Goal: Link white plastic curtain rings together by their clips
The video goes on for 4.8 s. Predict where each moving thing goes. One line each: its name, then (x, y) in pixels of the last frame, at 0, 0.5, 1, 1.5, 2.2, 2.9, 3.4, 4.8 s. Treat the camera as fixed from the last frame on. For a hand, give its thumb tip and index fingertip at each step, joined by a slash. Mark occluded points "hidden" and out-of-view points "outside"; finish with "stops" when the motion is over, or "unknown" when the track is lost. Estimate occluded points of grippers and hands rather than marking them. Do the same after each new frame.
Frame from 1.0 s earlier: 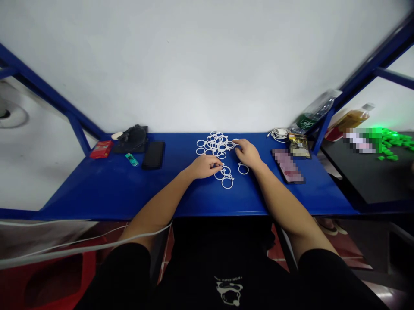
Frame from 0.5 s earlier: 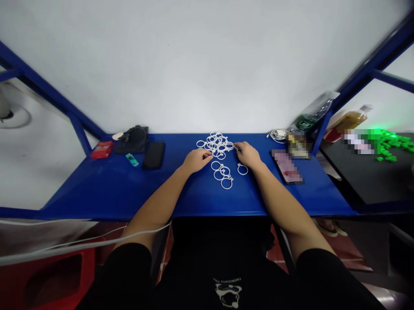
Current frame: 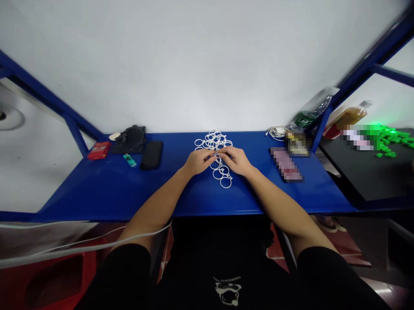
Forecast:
white plastic curtain ring: (218, 155) (219, 157) (223, 158) (227, 154) (229, 157) (224, 158) (228, 168) (228, 168)
left hand: (215, 156)/(216, 153) (214, 155)/(210, 159) (214, 155)/(211, 155) (201, 154)/(205, 150) (201, 150)/(205, 148) (205, 155)/(212, 157) (222, 163)/(227, 158) (216, 162)/(217, 159)
right hand: (221, 155)/(217, 155) (220, 156)/(217, 155) (229, 154)/(223, 158) (229, 151)/(223, 152) (232, 153)/(229, 157) (227, 163)/(218, 156) (232, 149)/(228, 148) (233, 144)/(230, 140)

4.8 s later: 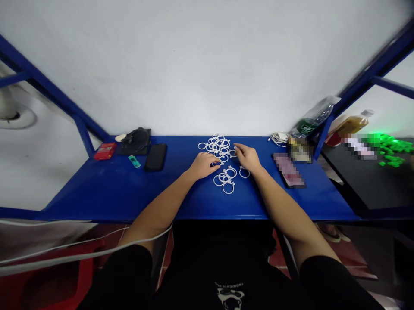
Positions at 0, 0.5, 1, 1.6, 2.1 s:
white plastic curtain ring: (234, 153) (232, 154) (233, 155) (223, 163) (223, 161)
right hand: (236, 149)/(232, 144) (233, 151)/(230, 149) (231, 153)/(228, 148) (225, 162)/(217, 161) (228, 163)/(219, 164)

